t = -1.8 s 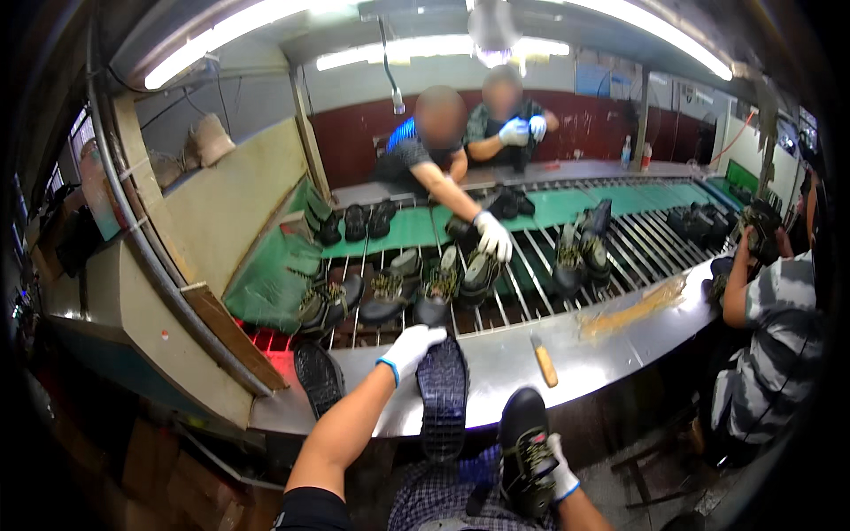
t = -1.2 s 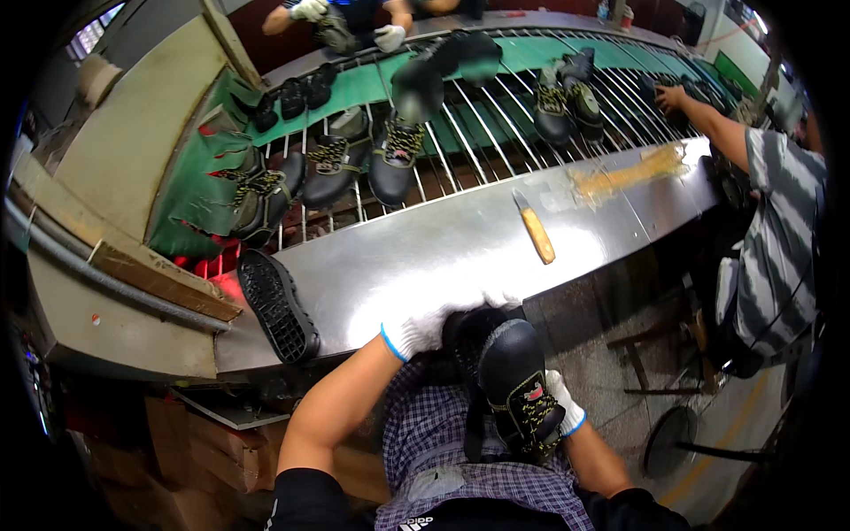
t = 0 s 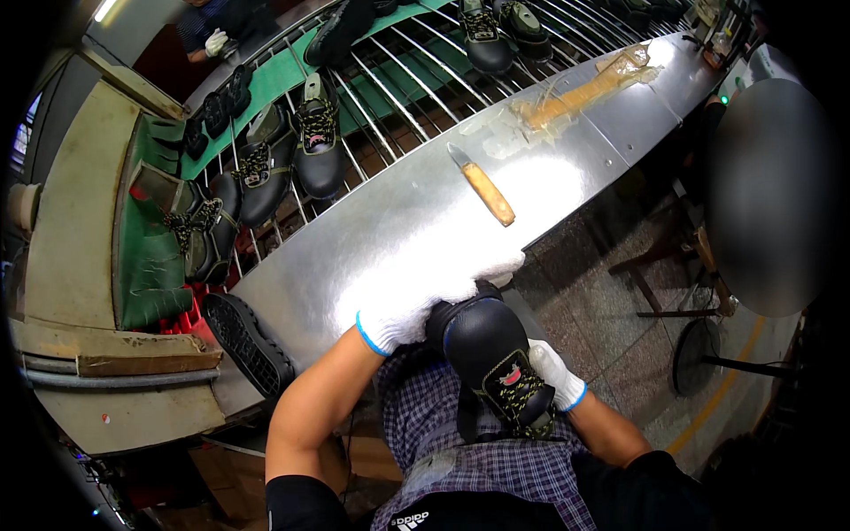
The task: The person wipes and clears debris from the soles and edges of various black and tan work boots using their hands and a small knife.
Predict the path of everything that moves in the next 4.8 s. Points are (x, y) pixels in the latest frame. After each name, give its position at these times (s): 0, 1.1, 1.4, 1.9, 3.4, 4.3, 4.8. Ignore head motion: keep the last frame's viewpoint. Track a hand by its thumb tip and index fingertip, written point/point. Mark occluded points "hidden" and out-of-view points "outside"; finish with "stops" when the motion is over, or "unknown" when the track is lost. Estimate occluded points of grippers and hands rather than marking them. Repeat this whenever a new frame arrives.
black work boot with yellow laces: (498, 365) (494, 369) (468, 385) (461, 395) (396, 396) (409, 384) (418, 393)
black rubber sole: (452, 319) (471, 327) (442, 348) (436, 334) (395, 331) (430, 323) (429, 329)
left hand: (469, 293)/(499, 255) (469, 384)/(445, 338) (438, 361)/(408, 354) (412, 325)/(430, 305) (364, 379)/(346, 307) (389, 344)/(383, 301) (392, 305)/(391, 307)
right hand: (535, 348)/(491, 345) (485, 343)/(464, 264) (460, 346)/(434, 277) (447, 398)/(422, 302) (415, 392)/(382, 317) (429, 364)/(432, 312) (438, 340)/(426, 310)

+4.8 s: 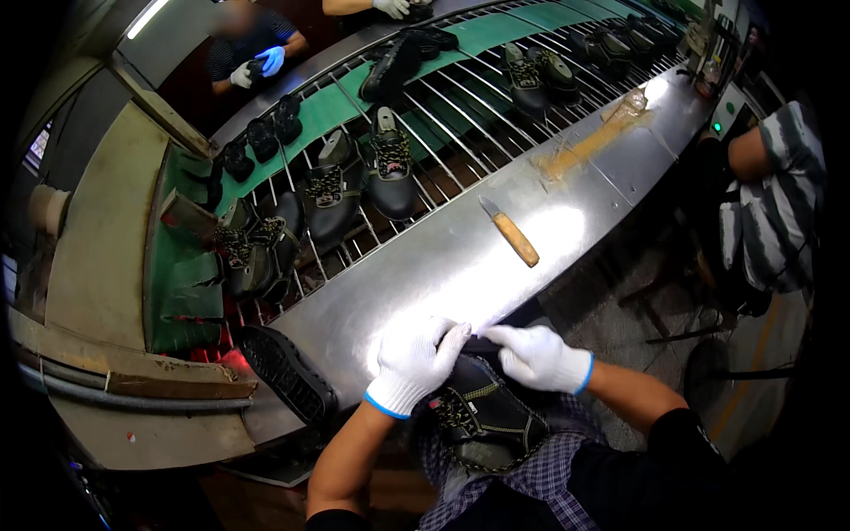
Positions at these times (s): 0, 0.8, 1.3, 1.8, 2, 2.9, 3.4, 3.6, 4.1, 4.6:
black work boot with yellow laces: (483, 409) (469, 405) (469, 399) (468, 407) (480, 422) (456, 412) (485, 395) (506, 406) (500, 408) (494, 419)
black rubber sole: (485, 353) (469, 355) (479, 358) (476, 358) (501, 383) (465, 364) (466, 378) (467, 384) (468, 398) (468, 391)
left hand: (462, 327)/(458, 331) (411, 316)/(426, 321) (413, 324)/(421, 311) (429, 336)/(433, 324) (493, 372)/(483, 350) (416, 339)/(421, 326) (402, 310)/(434, 293) (405, 312)/(446, 299) (462, 432)/(449, 395) (460, 465)/(473, 419)
right hand: (500, 359)/(488, 333) (512, 399)/(487, 366) (436, 333)/(426, 310) (516, 418)/(505, 361) (512, 437)/(514, 376) (526, 431)/(502, 394) (446, 330)/(431, 283) (474, 363)/(462, 309) (497, 289)/(490, 307) (492, 305)/(488, 324)

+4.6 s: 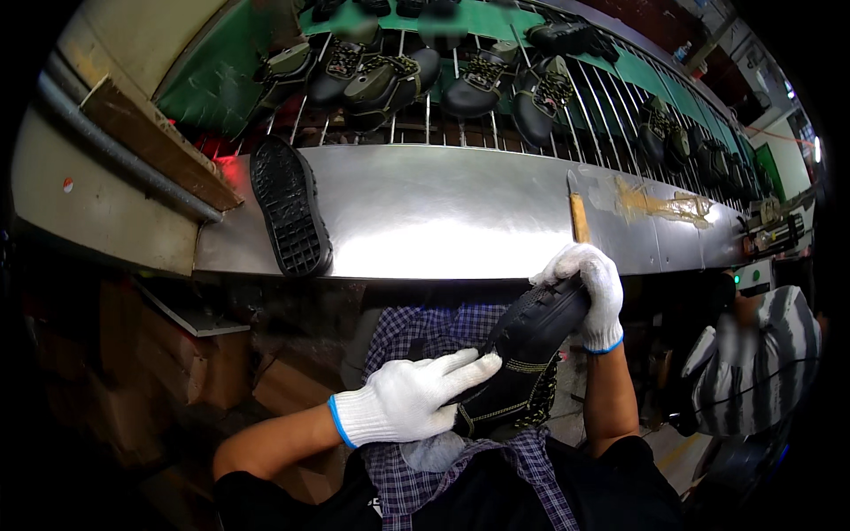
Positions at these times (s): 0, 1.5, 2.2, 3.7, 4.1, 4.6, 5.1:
black work boot with yellow laces: (521, 365) (627, 206) (699, 230) (603, 322) (558, 318) (766, 276) (546, 62)
black rubber sole: (511, 325) (565, 196) (566, 202) (563, 292) (545, 295) (603, 242) (516, 135)
left hand: (445, 401)/(492, 357) (498, 262)/(451, 163) (507, 288)/(451, 181) (531, 384)/(549, 367) (524, 393)/(548, 391) (543, 294)/(565, 198) (477, 119)/(460, 41)
right hand: (590, 259)/(562, 273) (569, 160)/(517, 115) (597, 192)/(514, 91) (600, 343)/(604, 293) (554, 359)/(568, 345) (605, 234)/(595, 185) (501, 56)/(482, 41)

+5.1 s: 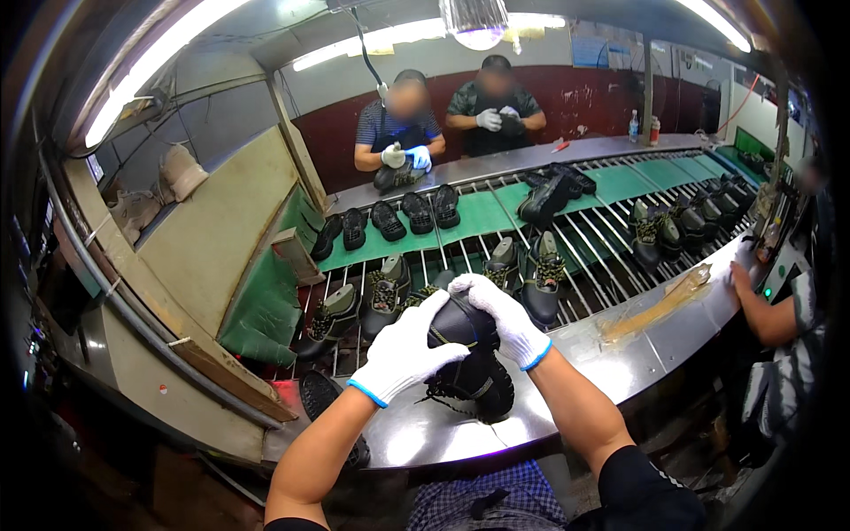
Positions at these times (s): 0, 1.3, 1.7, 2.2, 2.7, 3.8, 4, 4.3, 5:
black work boot with yellow laces: (465, 352) (566, 405) (593, 257) (584, 267) (584, 267) hidden hidden hidden hidden
black rubber sole: (494, 358) (612, 413) (616, 258) (619, 281) hidden hidden hidden hidden hidden
black work boot with yellow laces: (542, 279) (542, 279) (542, 279) (557, 279) (437, 425) (507, 488) (508, 503) (509, 505) (498, 509)
black rubber sole: (327, 412) (327, 412) (327, 412) (327, 412) (327, 412) (466, 440) (483, 452) (497, 454) (483, 460)
left hand: (465, 355)/(440, 294) (530, 469)/(539, 442) (422, 446)/(402, 426) (417, 439)/(400, 424) (413, 443)/(456, 411) (460, 437)/(481, 403) (487, 446)/(517, 431) (523, 432)/(548, 439) (506, 438)/(539, 433)
right hand: (472, 296)/(457, 286) (632, 398)/(608, 385) (576, 284)/(600, 266) (558, 266)/(561, 266) (503, 416)/(487, 394) (536, 473)/(505, 477) (539, 492)/(509, 490) (541, 498)/(509, 494) (531, 501)/(494, 503)

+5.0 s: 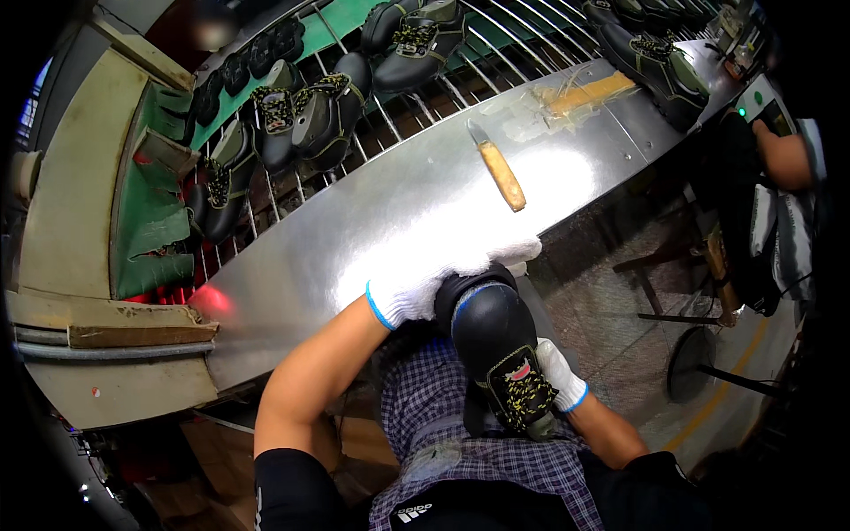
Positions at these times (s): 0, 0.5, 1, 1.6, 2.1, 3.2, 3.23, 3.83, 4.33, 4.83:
black work boot with yellow laces: (503, 358) (504, 359) (491, 377) (413, 414) (452, 392) (475, 406) (466, 406) (433, 430) (424, 424) (431, 440)
black rubber sole: (460, 300) (460, 307) (452, 301) (423, 329) (449, 266) (483, 322) (479, 318) (459, 322) (464, 343) (466, 359)
left hand: (481, 262)/(525, 241) (493, 268)/(535, 246) (436, 356)/(444, 278) (367, 403)/(343, 312) (440, 313)/(416, 250) (458, 380)/(452, 356) (458, 370)/(452, 350) (471, 347)/(479, 309) (457, 382)/(437, 310) (467, 439)/(408, 379)
right hand: (541, 341)/(496, 348) (541, 346)/(498, 343) (512, 352)/(488, 349) (479, 409)/(475, 383) (455, 307)/(439, 251) (515, 328)/(491, 257) (509, 333)/(483, 262) (496, 360)/(471, 284) (503, 348)/(480, 276) (491, 423)/(446, 266)

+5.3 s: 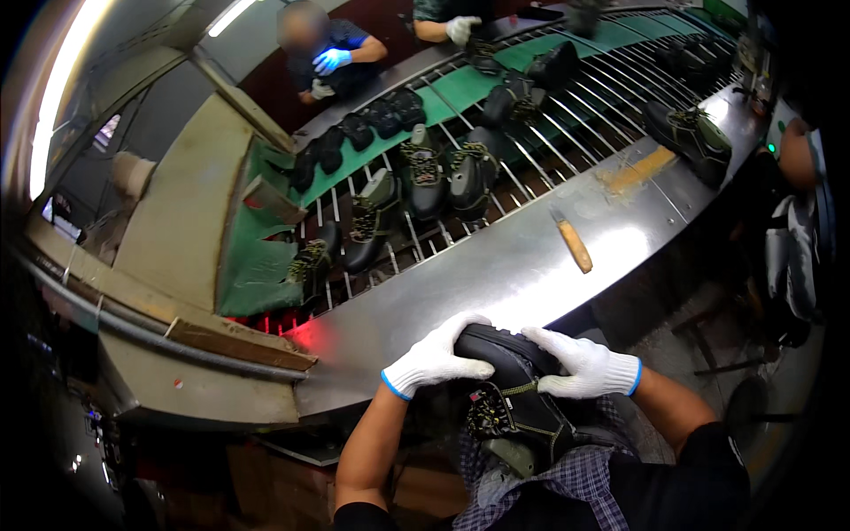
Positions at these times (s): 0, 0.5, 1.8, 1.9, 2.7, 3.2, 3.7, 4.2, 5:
black work boot with yellow laces: (511, 401) (512, 397) (524, 391) (533, 396) (592, 391) (565, 417) (530, 425) (529, 424) (422, 342)
black rubber sole: (518, 348) (519, 347) hidden hidden (567, 365) (553, 385) (521, 394) (517, 394) (464, 315)
left hand: (488, 373)/(487, 321) (493, 366)/(489, 316) (451, 331)/(458, 312) (443, 342)/(461, 323) (555, 384)/(563, 351) (533, 459)/(533, 390) (501, 451)/(495, 404) (490, 460)/(501, 431) (444, 390)/(411, 312)
right hand: (540, 387)/(527, 328) (537, 373)/(535, 339) (456, 362)/(461, 333) (455, 381)/(454, 349) (603, 400)/(574, 320) (605, 331)/(585, 318) (562, 363)/(546, 347) (558, 346)/(547, 336) (466, 368)/(413, 242)

